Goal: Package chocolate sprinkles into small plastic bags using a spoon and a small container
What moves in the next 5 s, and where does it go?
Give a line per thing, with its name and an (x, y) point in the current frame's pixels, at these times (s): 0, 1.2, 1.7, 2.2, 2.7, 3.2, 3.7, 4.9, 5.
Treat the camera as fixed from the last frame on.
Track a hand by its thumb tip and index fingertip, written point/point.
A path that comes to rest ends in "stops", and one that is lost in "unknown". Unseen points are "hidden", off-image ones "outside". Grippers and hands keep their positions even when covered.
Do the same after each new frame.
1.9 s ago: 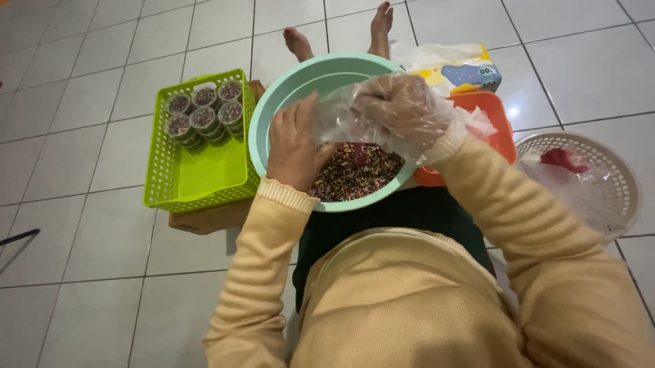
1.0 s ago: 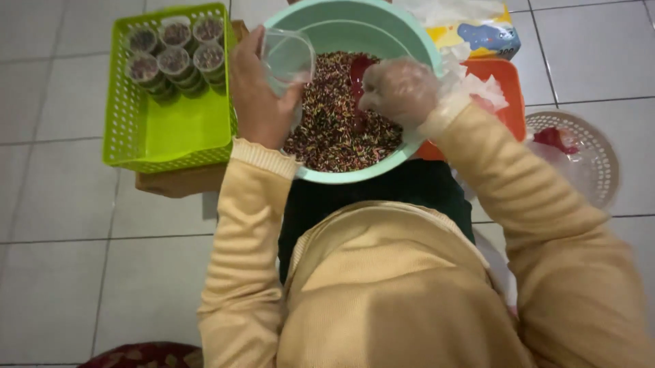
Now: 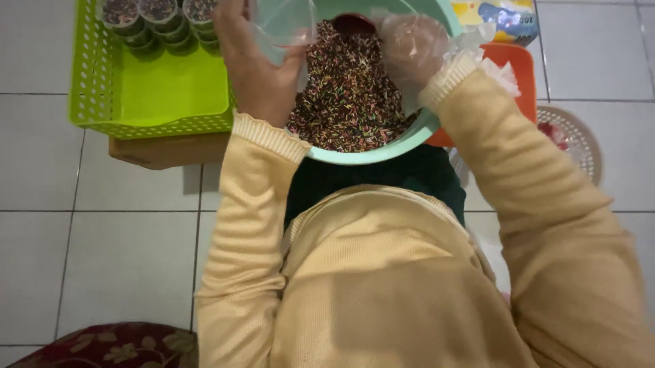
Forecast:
small clear plastic cup: (283, 20) (294, 12) (328, 16) (335, 35) (339, 34) (332, 27) (332, 32) stops
red plastic spoon: (354, 26) (361, 44) (387, 29) (387, 28) (359, 13) (385, 40) (373, 8) (369, 7) (369, 2)
left hand: (315, 36)/outside (310, 31)/outside (329, 39)/outside (341, 60)/(322, 5) (348, 69)/(323, 13) (341, 53)/outside (344, 61)/(317, 7) (345, 64)/(318, 6) (349, 66)/(319, 6)
right hand: (382, 32)/(377, 36) (379, 70)/(361, 60) (418, 25)/(397, 14) (413, 23)/(399, 25) (387, 11)/(376, 3) (409, 24)/(408, 34) (409, 5)/(392, 6) (423, 15)/(392, 1) (417, 8)/outside

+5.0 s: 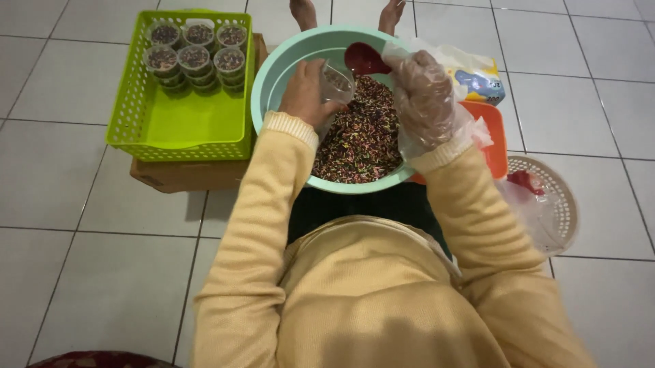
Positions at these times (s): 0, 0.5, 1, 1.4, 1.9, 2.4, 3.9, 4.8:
red plastic spoon: (364, 59) (381, 91) (363, 69) (384, 88) (382, 82) (376, 66) (382, 90) (365, 61)
right hand: (401, 66)/(384, 53) (403, 78)/(392, 85) (395, 67)/(387, 60) (403, 73)/(401, 76) (413, 74)/(398, 86) (397, 65)/(383, 53) (403, 76)/(393, 79) (400, 64)/(381, 50)

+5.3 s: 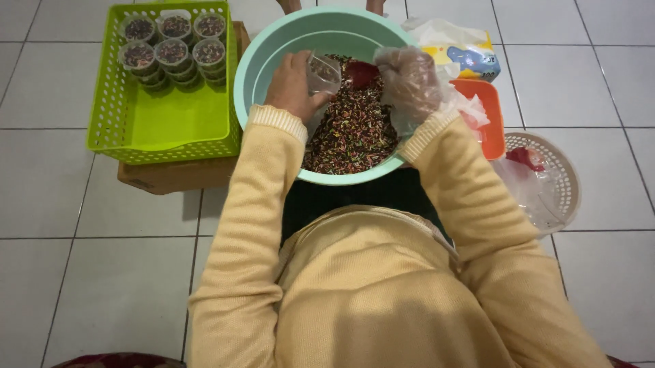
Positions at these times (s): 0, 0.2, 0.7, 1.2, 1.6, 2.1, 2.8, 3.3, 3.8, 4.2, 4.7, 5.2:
red plastic spoon: (361, 74) (366, 70) (362, 45) (371, 81) (369, 62) (364, 60) (359, 47) (364, 70) (363, 77) (348, 50) (362, 59) (370, 58)
left hand: (332, 97)/(309, 52) (331, 98)/(309, 55) (333, 97)/(310, 53) (332, 98)/(311, 53) (332, 101)/(309, 56) (334, 99)/(313, 53) (335, 99)/(314, 55) (336, 97)/(319, 60) (331, 99)/(311, 53) (334, 97)/(315, 53) (333, 97)/(311, 50) (332, 97)/(309, 53)
right hand: (387, 64)/(375, 58) (403, 55)/(387, 63) (396, 40)/(385, 41) (394, 67)/(381, 73) (409, 49)/(393, 57) (386, 46)/(372, 49) (398, 36)/(387, 45) (390, 53)/(380, 54) (398, 59)/(387, 68) (389, 41)/(364, 39) (391, 49)/(374, 51) (403, 44)/(390, 51)

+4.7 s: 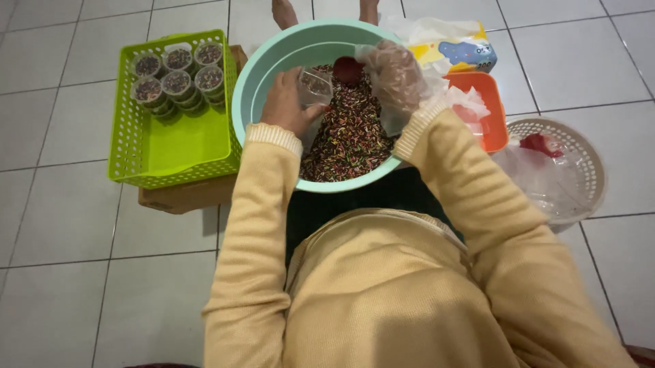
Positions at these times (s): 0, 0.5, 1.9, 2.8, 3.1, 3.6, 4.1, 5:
red plastic spoon: (348, 71) (352, 70) (350, 69) (348, 90) (346, 68) (351, 80) (354, 92) (330, 69)
right hand: (375, 58)/(358, 62) (382, 53)/(371, 61) (384, 46)/(373, 63) (375, 71)/(363, 77) (382, 50)/(368, 61) (380, 66)/(362, 80) (384, 78)/(369, 84) (341, 59)/(346, 70)

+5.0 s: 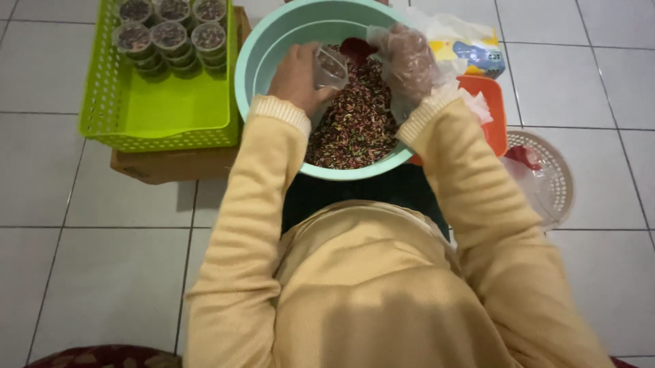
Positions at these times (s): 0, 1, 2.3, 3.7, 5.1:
red plastic spoon: (356, 50) (380, 61) (374, 70) (378, 86) (377, 65)
right hand: (369, 41)/(372, 54) (413, 50)/(400, 55) (404, 55)/(383, 69) (410, 71)/(394, 77) (410, 51)/(398, 59)

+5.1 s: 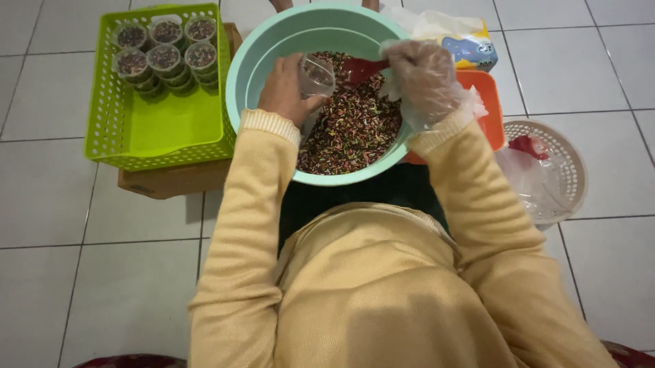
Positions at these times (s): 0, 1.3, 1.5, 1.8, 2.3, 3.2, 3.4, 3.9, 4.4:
red plastic spoon: (361, 70) (357, 60) (334, 59) (372, 81) (365, 86) (351, 87) (356, 84) (355, 75) (328, 52)
right hand: (394, 52)/(382, 61) (402, 50)/(384, 60) (384, 56)/(359, 48) (406, 57)/(387, 70) (405, 62)/(392, 73) (378, 67)/(362, 71) (378, 81)/(371, 70) (385, 69)/(373, 68) (362, 46)/(352, 48)

